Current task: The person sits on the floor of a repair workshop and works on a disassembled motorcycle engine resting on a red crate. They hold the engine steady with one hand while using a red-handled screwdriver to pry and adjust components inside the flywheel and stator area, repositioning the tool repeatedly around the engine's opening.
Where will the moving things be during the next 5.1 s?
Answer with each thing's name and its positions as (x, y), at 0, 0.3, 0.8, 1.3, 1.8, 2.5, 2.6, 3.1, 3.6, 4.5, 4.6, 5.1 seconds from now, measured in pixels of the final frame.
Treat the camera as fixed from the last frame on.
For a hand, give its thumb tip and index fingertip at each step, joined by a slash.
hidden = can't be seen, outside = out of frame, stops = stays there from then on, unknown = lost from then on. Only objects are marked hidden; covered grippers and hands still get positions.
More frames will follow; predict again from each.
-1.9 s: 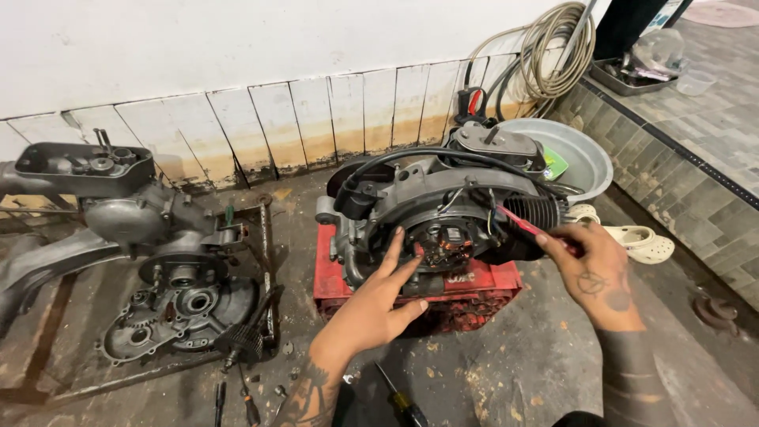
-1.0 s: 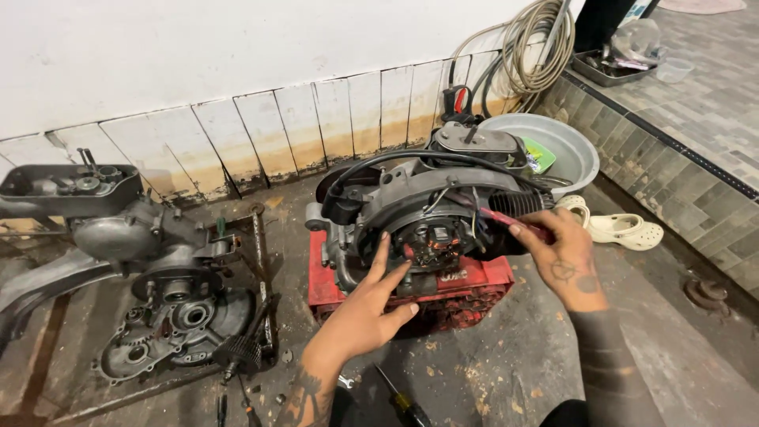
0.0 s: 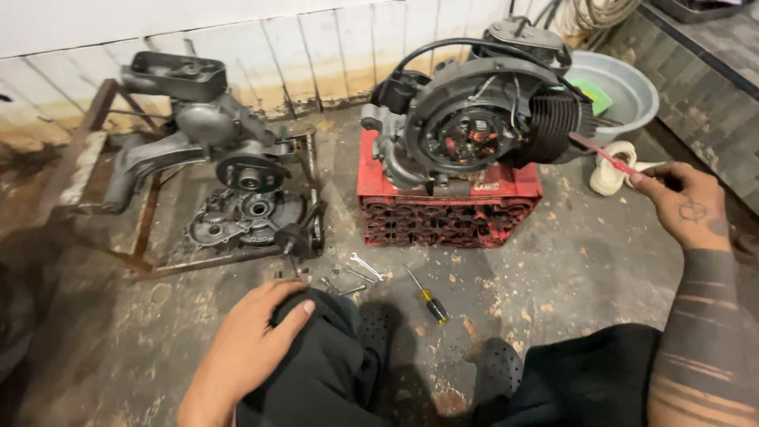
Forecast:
thin red-handled tool: (617, 164) (602, 160) (673, 186) (717, 203) (663, 178) (514, 142) (502, 133) (507, 131) (529, 132) (527, 130) (506, 130) (527, 124)
left hand: (303, 312)/(304, 289) (274, 333)/(293, 313) (488, 302)/(489, 280) (506, 342)/(512, 320) (524, 311)/(531, 302) (447, 160)/(443, 137) (446, 150)/(442, 121) (447, 124)/(428, 112) (451, 141)/(429, 110) stops
right hand: (637, 179)/(652, 179) (624, 176)/(638, 175) (702, 210)/(707, 206) (743, 229)/(749, 229) (690, 202)/(693, 197) (541, 156)/(545, 149) (523, 146)/(530, 141) (526, 137)/(530, 133) (552, 140)/(558, 133) (550, 138)/(558, 132) (533, 138)/(537, 133) (549, 134)/(554, 128)

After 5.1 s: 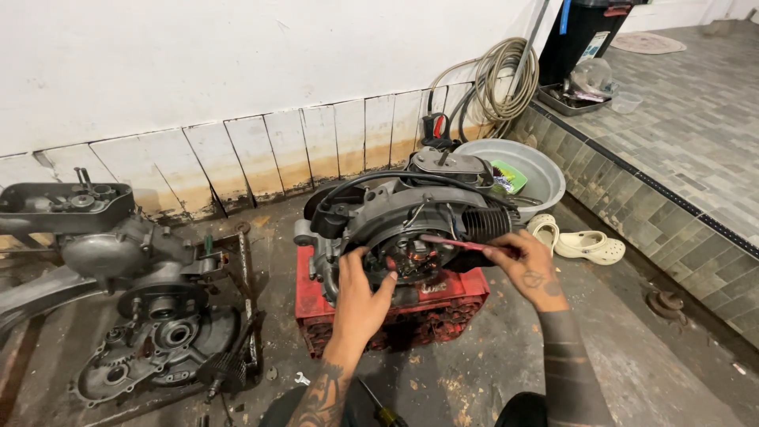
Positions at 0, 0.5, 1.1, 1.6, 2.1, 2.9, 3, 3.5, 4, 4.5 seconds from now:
thin red-handled tool: (465, 244) (447, 248) (473, 244) (453, 248) (469, 246) (465, 249) (477, 249) (463, 252) (476, 252) (466, 252)
right hand: (487, 254)/(490, 246) (465, 257)/(471, 249) (487, 253)/(496, 246) (470, 259)/(476, 253) (488, 256)/(493, 254) (473, 257)/(478, 253) (485, 255)/(490, 253) (473, 262)/(470, 264) (485, 257)/(484, 260) (474, 261)/(474, 260)

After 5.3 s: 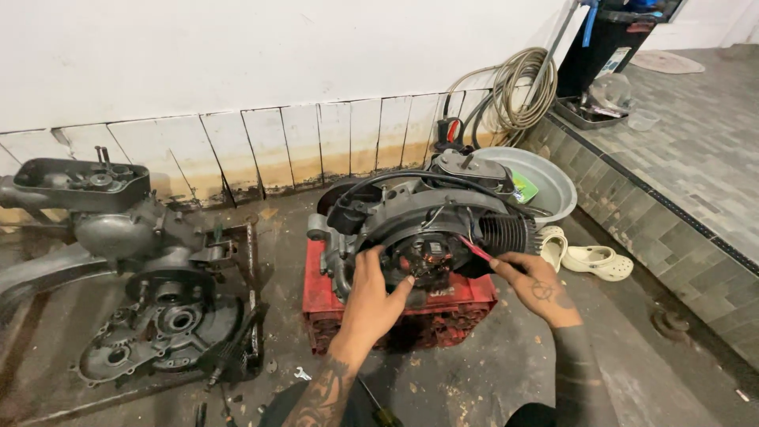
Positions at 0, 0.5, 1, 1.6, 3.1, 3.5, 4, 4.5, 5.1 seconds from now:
thin red-handled tool: (489, 259) (489, 257) (470, 259) (473, 261) (468, 265) (475, 261) (471, 262) (483, 264) (484, 262)
right hand: (493, 265)/(490, 264) (498, 266)/(495, 267) (492, 276)/(491, 269) (492, 274)/(493, 268) (489, 276)/(487, 270) (497, 272)/(494, 269) (495, 277)/(494, 271) (506, 276)/(505, 268) (504, 274)/(504, 268)

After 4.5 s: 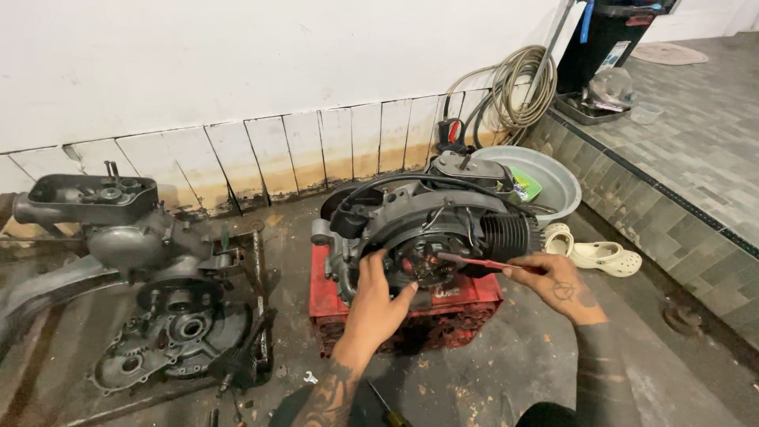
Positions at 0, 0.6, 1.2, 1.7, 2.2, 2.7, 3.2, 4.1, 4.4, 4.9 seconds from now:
right hand: (509, 274)/(508, 266) (507, 272)/(507, 266) (504, 273)/(503, 273) (494, 276)/(493, 270) (500, 274)/(501, 269) (501, 274)/(500, 271) (498, 278)/(501, 267) (503, 279)/(506, 279) (503, 276)/(503, 285) (499, 276)/(498, 280)

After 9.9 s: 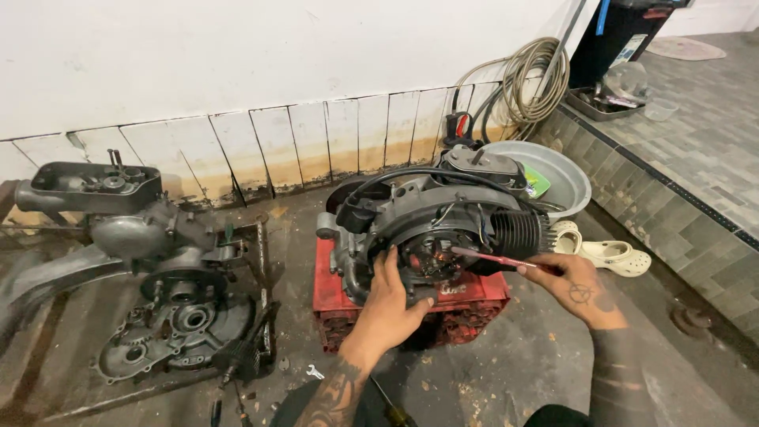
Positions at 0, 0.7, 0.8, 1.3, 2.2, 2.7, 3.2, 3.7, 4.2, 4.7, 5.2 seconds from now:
thin red-handled tool: (499, 260) (487, 257) (475, 262) (489, 262) (485, 256) (482, 251) (498, 247) (500, 253) (491, 268) (487, 300) (501, 305)
right hand: (523, 272)/(525, 266) (509, 270)/(511, 268) (500, 274)/(502, 272) (515, 276)/(514, 270) (509, 267)/(512, 266) (503, 264)/(510, 266) (506, 255)/(510, 259) (518, 263)/(522, 270) (504, 284)/(501, 290) (496, 309)/(480, 314) (509, 317)/(497, 314)

